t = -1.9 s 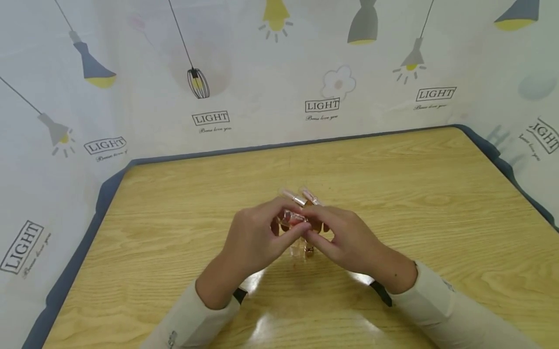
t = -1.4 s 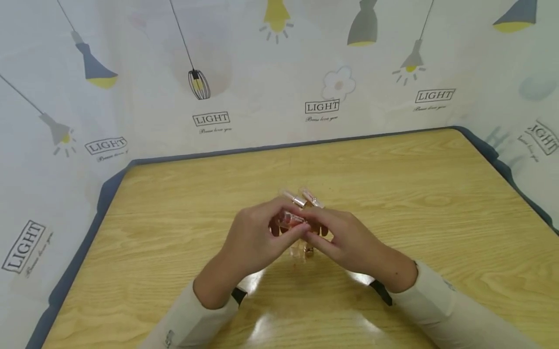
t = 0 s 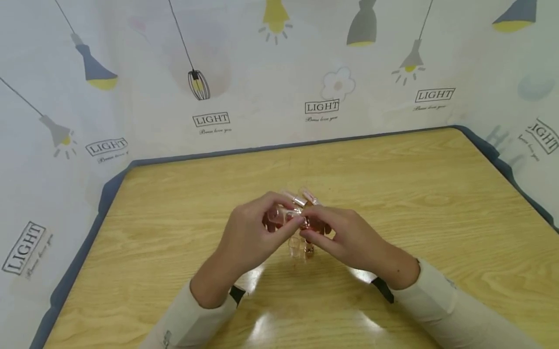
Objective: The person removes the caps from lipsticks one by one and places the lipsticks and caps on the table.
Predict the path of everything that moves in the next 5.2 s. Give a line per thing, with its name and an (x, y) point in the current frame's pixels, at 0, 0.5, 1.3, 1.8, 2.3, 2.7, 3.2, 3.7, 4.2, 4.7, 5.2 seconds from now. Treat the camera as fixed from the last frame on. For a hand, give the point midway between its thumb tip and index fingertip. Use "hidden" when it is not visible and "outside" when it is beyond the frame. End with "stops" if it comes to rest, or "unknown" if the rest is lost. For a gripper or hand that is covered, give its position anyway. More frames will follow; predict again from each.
rose-gold lipstick with red tip: (303, 220) (306, 215) (309, 202) (308, 203) (307, 205) (307, 204) (308, 203) (306, 206) (306, 207) (306, 209) (304, 212)
clear pink lipstick cap: (283, 215) (269, 214) (288, 206) (297, 219) (300, 230) (296, 242) (298, 250) (297, 251) (298, 256) stops
left hand: (299, 214) (286, 205) (294, 204) (300, 217) (305, 224) (302, 232) (303, 250) (300, 251) (299, 255) stops
right hand: (299, 226) (308, 221) (309, 212) (309, 213) (309, 215) (309, 214) (308, 214) (307, 215) (306, 215) (306, 218) (303, 220)

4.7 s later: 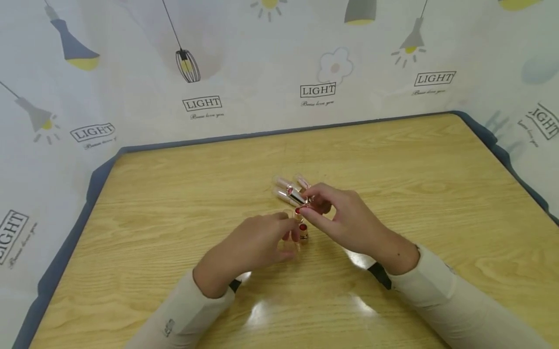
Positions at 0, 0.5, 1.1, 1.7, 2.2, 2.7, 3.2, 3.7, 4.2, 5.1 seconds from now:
rose-gold lipstick with red tip: (300, 198) (298, 201) (294, 206) (295, 206) (305, 205) (306, 245) (308, 254) (309, 259) stops
left hand: (296, 246) (294, 245) (293, 244) (297, 244) (288, 227) (288, 214) (293, 218) stops
right hand: (300, 207) (297, 209) (296, 216) (297, 214) (304, 217) (302, 248) (307, 255) (311, 260) stops

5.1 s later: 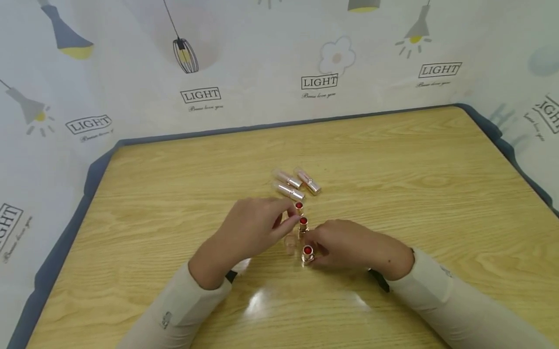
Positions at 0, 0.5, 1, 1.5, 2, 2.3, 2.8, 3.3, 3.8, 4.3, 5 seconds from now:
rose-gold lipstick with red tip: (310, 182) (310, 182) (310, 182) (310, 182) (310, 186) (308, 185) (309, 185) (311, 186) (313, 188) (310, 200) (309, 212)
clear pink lipstick cap: (302, 174) (302, 174) (302, 174) (302, 174) (302, 178) (301, 177) (300, 179) (303, 182) (305, 184) (300, 193) (297, 207)
left hand: (295, 217) (295, 216) (294, 214) (293, 213) (291, 212) (290, 213) (290, 213) (291, 214) (290, 211) (283, 199) (296, 201)
right hand: (310, 256) (323, 252) (324, 245) (319, 212) (308, 195) (306, 195) (312, 193) (320, 191) (318, 197) (319, 212) (316, 222)

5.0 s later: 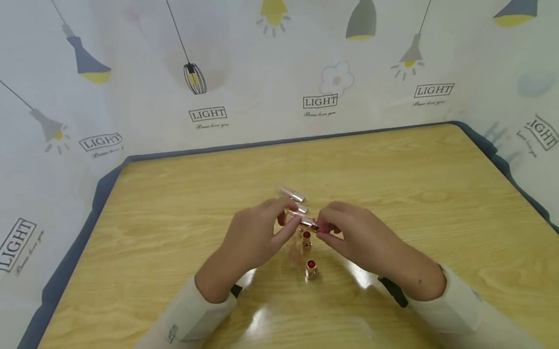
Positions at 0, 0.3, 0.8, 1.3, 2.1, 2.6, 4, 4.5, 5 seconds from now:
left hand: (299, 214) (300, 218) (302, 219) (302, 221) (303, 222) (304, 223) (304, 227) (303, 225) (300, 220)
right hand: (319, 234) (318, 230) (312, 223) (313, 231) (314, 233) (314, 231) (315, 233) (316, 233) (321, 228)

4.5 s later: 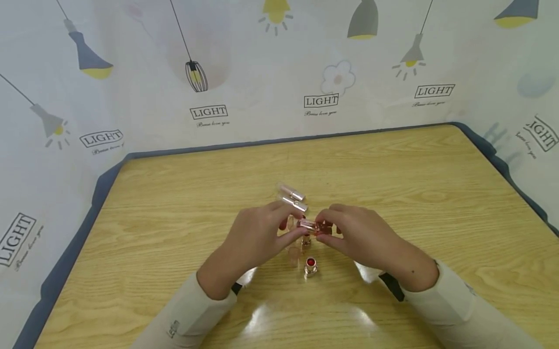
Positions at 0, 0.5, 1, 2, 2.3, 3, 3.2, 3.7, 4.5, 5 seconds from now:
rose-gold lipstick with red tip: (315, 227) (321, 222) (321, 219) (323, 215) (321, 217) (322, 219) (321, 219) stops
clear pink lipstick cap: (302, 223) (297, 219) (295, 215) (296, 211) (295, 213) (302, 219) (302, 220) (299, 212) (294, 209) (289, 213)
left hand: (304, 223) (301, 218) (296, 215) (297, 213) (296, 215) (300, 221) (300, 221) (299, 210) (294, 208) (290, 210)
right hand: (316, 231) (321, 227) (322, 224) (323, 221) (322, 224) (321, 228) (320, 226) stops

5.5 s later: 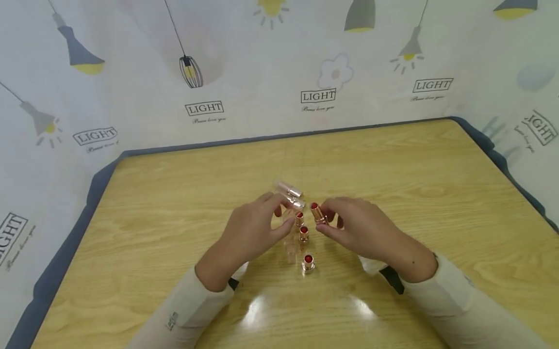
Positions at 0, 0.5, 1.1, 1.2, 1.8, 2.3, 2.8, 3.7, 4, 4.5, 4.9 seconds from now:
rose-gold lipstick with red tip: (319, 213) (319, 215) (312, 237) (314, 232) (315, 224) (316, 220) (318, 218) (317, 217) (320, 214) stops
clear pink lipstick cap: (291, 213) (292, 215) (294, 219) (295, 220) (294, 219) (292, 216) (287, 209) (276, 206) (278, 207) (282, 209) (283, 209)
left hand: (292, 213) (294, 215) (297, 219) (297, 220) (295, 220) (293, 218) (288, 209) (278, 205) (282, 209) (287, 210) (287, 210)
right hand: (317, 221) (316, 223) (312, 240) (313, 236) (313, 230) (315, 228) (316, 226) (317, 225) (319, 222) (323, 221) (324, 220)

